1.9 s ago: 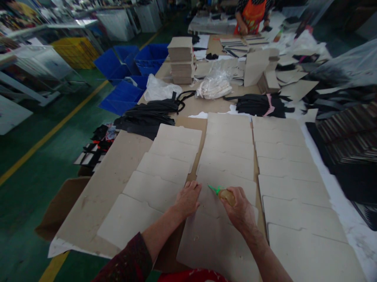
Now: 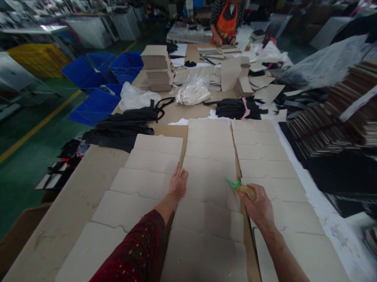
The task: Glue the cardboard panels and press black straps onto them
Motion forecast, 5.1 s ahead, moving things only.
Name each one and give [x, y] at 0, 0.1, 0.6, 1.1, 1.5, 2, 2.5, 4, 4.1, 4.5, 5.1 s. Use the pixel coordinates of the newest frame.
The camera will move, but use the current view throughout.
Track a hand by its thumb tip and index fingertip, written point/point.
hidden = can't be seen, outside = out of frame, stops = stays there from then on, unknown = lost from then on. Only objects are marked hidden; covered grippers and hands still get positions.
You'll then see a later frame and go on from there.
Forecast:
glue bottle with green nozzle: [244, 190] [243, 192] [216, 183] [206, 180] [209, 179] [222, 172] [242, 168] [209, 158] [208, 158] [208, 157] [226, 148]
left hand: [186, 176]/[189, 176] [186, 176]/[189, 176] [185, 177]/[190, 169] [184, 177]/[188, 168] [184, 177]/[188, 169] [182, 176]/[187, 168] [189, 155]/[192, 155] [188, 156]/[191, 154] [188, 156]/[191, 155] [188, 156]/[191, 156] [185, 157]/[190, 150]
right hand: [242, 192]/[247, 187] [241, 193]/[246, 188] [213, 185]/[219, 178] [204, 182]/[206, 176] [208, 181]/[210, 176] [219, 170]/[225, 168] [239, 168]/[246, 164] [207, 160]/[210, 155] [207, 160]/[210, 155] [208, 159]/[209, 154] [223, 147]/[229, 146]

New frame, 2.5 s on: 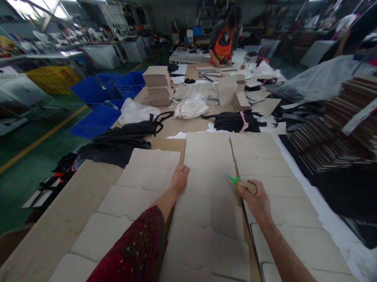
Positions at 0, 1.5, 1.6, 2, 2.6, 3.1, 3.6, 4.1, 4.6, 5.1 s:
glue bottle with green nozzle: [244, 186] [207, 175] [207, 175] [207, 173] [225, 164] [235, 161] [236, 158] [231, 158] [208, 156] [205, 154]
left hand: [186, 171]/[190, 171] [186, 172]/[189, 170] [186, 172]/[189, 170] [186, 172]/[189, 171] [183, 173]/[188, 165] [183, 173]/[188, 165] [183, 173]/[188, 165] [183, 172]/[188, 165] [187, 158]/[192, 156] [187, 158]/[191, 158]
right hand: [241, 186]/[248, 182] [206, 177]/[209, 171] [205, 177]/[208, 171] [206, 175]/[207, 170] [222, 163]/[229, 161] [231, 162]/[237, 158] [234, 158]/[238, 155] [228, 156]/[234, 154] [206, 158]/[210, 152] [205, 156]/[206, 152]

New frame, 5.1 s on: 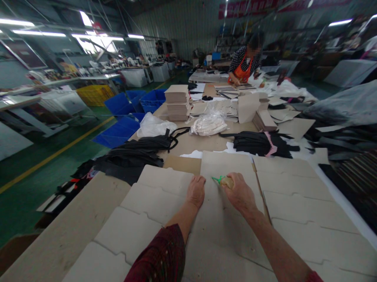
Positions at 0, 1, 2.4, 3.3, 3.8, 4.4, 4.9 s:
glue bottle with green nozzle: [226, 182] [261, 171] [240, 166] [225, 162] [233, 165] hidden hidden
left hand: [202, 183]/[207, 183] [199, 184]/[204, 173] [199, 185]/[204, 174] [199, 185]/[205, 174] [199, 183]/[205, 175] [210, 179]/[208, 173] outside
right hand: [225, 184]/[227, 179] [258, 171]/[265, 167] [238, 166]/[243, 162] [224, 163]/[226, 159] [237, 160]/[240, 160] unknown

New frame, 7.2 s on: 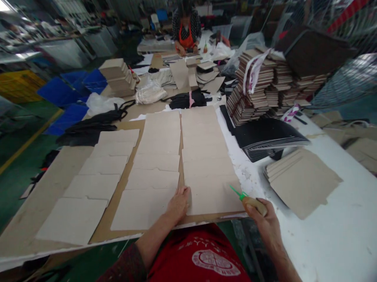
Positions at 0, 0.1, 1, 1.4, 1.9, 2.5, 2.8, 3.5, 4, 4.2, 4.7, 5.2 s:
glue bottle with green nozzle: hidden [253, 207] [249, 207] [244, 194] [238, 180] [240, 180] [229, 178] [205, 179] [209, 181] [207, 179] [231, 164] [229, 159]
left hand: [185, 205]/[190, 190] [185, 205]/[190, 190] [185, 205]/[190, 189] [185, 205]/[190, 187] [185, 205]/[189, 187] [184, 205]/[189, 187] [184, 205]/[189, 186] [185, 206]/[191, 185] [185, 206]/[191, 185] [184, 206]/[191, 186] [183, 165]/[188, 162] [183, 165]/[188, 161]

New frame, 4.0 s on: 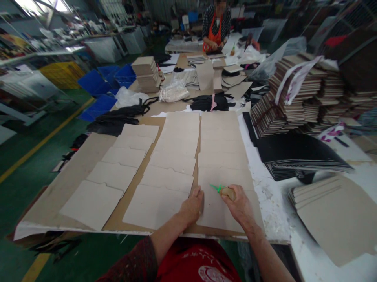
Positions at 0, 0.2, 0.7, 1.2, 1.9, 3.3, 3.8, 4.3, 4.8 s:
glue bottle with green nozzle: [227, 193] [225, 190] [254, 179] [251, 173] [252, 172] [223, 166] [226, 161] [252, 154] [250, 153]
left hand: [197, 214]/[204, 192] [196, 213]/[204, 193] [199, 169]/[204, 167] [199, 169]/[203, 165] [200, 168]/[204, 165] [201, 169]/[204, 166] [201, 168]/[204, 165] [200, 169]/[204, 161] [200, 169]/[204, 161]
right hand: [225, 195]/[227, 189] [222, 191]/[228, 186] [251, 178]/[259, 177] [248, 173]/[254, 170] [249, 172]/[254, 169] [222, 168]/[224, 163] [222, 160]/[229, 158] [248, 154]/[257, 152] [247, 153]/[252, 150]

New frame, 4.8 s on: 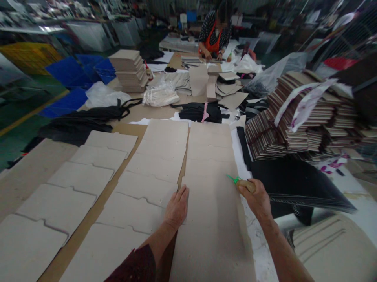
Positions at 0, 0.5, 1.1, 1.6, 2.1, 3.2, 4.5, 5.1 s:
glue bottle with green nozzle: [244, 185] [246, 184] [215, 182] [210, 178] [211, 179] [241, 165] [230, 158] [210, 157]
left hand: [182, 200]/[189, 189] [182, 200]/[188, 189] [183, 201]/[188, 190] [184, 201]/[188, 190] [183, 201]/[189, 190] [185, 175]/[192, 165] stops
right hand: [242, 186]/[248, 181] [243, 185]/[248, 181] [213, 185]/[219, 178] [209, 180]/[213, 174] [208, 181]/[212, 174] [237, 165]/[244, 162] [227, 157]/[233, 155] [208, 159]/[211, 153]

